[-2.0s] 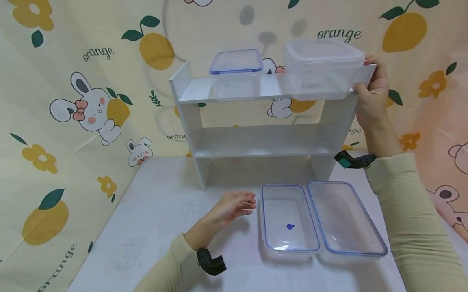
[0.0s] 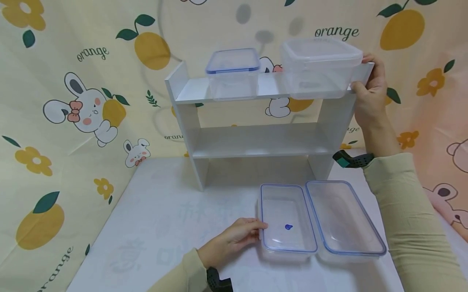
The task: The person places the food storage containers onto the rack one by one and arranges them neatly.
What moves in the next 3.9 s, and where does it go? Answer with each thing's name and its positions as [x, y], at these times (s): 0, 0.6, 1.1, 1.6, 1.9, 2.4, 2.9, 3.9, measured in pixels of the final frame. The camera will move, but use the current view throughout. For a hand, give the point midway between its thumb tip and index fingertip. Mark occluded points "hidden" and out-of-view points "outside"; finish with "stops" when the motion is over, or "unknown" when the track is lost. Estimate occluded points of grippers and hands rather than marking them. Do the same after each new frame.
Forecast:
clear container with blue-rimmed lid and blue vent: [287, 220] [285, 216] [284, 211] [285, 205] [284, 200] [284, 191] [285, 181] [283, 161]
left hand: [270, 226] [267, 223] [268, 217] [268, 210] [266, 206] [265, 200] [264, 191] [261, 171]

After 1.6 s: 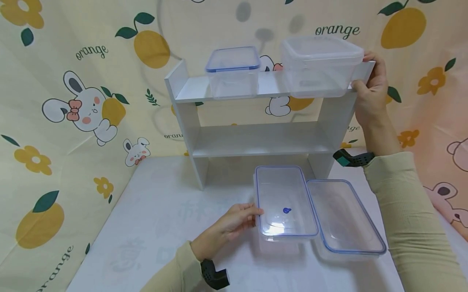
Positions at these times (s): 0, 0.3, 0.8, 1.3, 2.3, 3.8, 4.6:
clear container with blue-rimmed lid and blue vent: [285, 204] [284, 199] [284, 191] [285, 180] [283, 160] [286, 150] [288, 142]
left hand: [268, 209] [266, 205] [265, 199] [264, 190] [261, 170] [264, 154] [265, 147]

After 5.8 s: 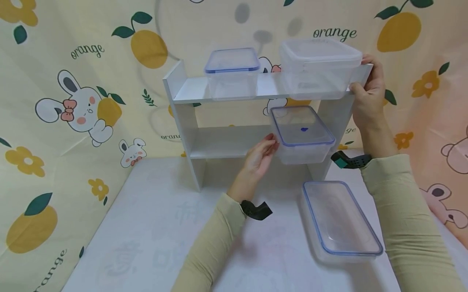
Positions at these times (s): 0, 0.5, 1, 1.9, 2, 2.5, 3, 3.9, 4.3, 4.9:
clear rectangular container with plain blue-rimmed lid: [341, 219] [341, 219] [341, 219] [341, 219] [341, 219] [341, 219] [341, 219] [339, 219] [332, 220] [323, 223]
left hand: [278, 139] [281, 137] [280, 144] [295, 176] [298, 181] [304, 203] [310, 218] [318, 224] [313, 225] [304, 227]

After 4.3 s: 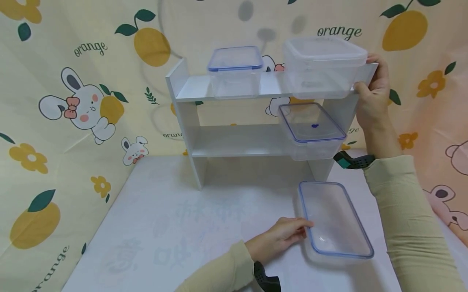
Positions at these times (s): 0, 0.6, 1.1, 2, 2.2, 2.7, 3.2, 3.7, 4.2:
clear rectangular container with plain blue-rimmed lid: [334, 221] [326, 223] [316, 224] [299, 222] [295, 221] [286, 218] [277, 212] [271, 208] [264, 199]
left hand: [315, 225] [306, 227] [297, 227] [279, 224] [276, 224] [265, 222] [257, 217] [249, 212] [242, 204]

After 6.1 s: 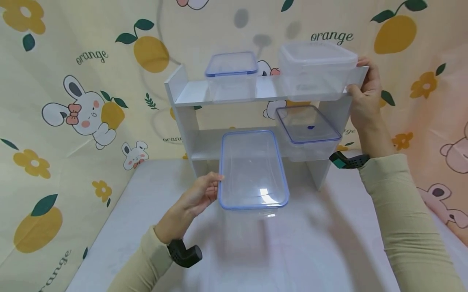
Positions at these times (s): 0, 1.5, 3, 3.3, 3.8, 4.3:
clear rectangular container with plain blue-rimmed lid: [252, 171] [244, 154] [241, 145] [240, 143] [239, 139] [236, 137]
left hand: [230, 178] [223, 154] [220, 144] [221, 143] [220, 138] [219, 134]

